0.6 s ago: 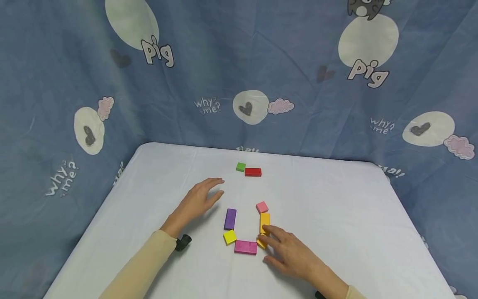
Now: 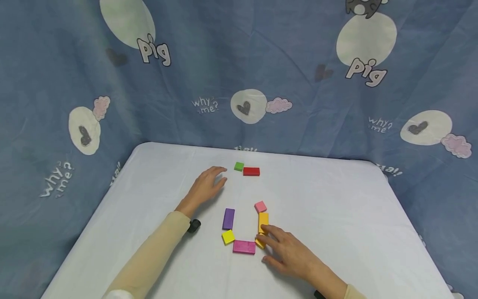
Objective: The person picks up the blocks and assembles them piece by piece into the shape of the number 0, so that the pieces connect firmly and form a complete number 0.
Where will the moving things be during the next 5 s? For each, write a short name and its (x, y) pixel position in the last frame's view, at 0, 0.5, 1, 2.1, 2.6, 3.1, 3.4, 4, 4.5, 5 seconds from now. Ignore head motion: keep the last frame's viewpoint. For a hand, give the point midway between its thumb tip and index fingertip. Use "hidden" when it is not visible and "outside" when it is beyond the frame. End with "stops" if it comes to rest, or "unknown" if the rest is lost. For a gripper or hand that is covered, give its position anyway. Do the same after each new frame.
small green square block: (239, 166) (239, 166) (239, 166) (239, 169) (238, 168) (236, 171) (234, 171) (237, 177) (238, 187) (237, 194)
left hand: (220, 174) (224, 171) (227, 166) (230, 168) (232, 167) (231, 169) (229, 170) (232, 175) (233, 186) (232, 192)

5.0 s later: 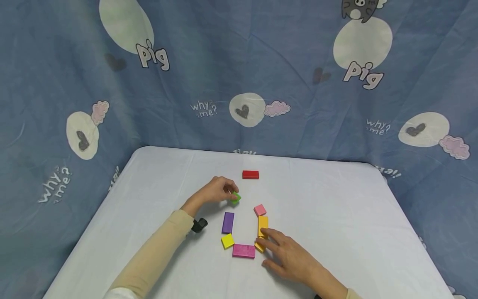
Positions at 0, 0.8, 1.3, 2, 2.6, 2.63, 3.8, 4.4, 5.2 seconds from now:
small green square block: (236, 198) (235, 204) stops
left hand: (231, 196) (230, 200) (230, 201) (230, 204) (230, 205) (230, 205) (238, 170) (240, 173) (238, 175)

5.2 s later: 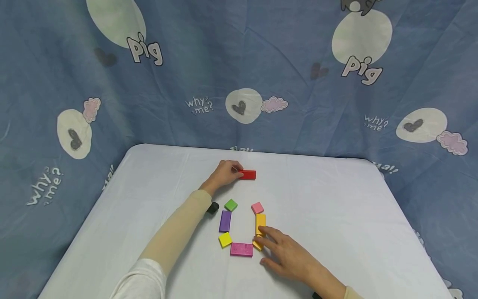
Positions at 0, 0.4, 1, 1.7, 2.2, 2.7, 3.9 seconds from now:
red rectangular block: (247, 175) (246, 175) (247, 179) (246, 188) (244, 193) (245, 195) (245, 199)
left hand: (236, 172) (234, 173) (234, 176) (233, 185) (232, 189) (234, 190) (234, 194)

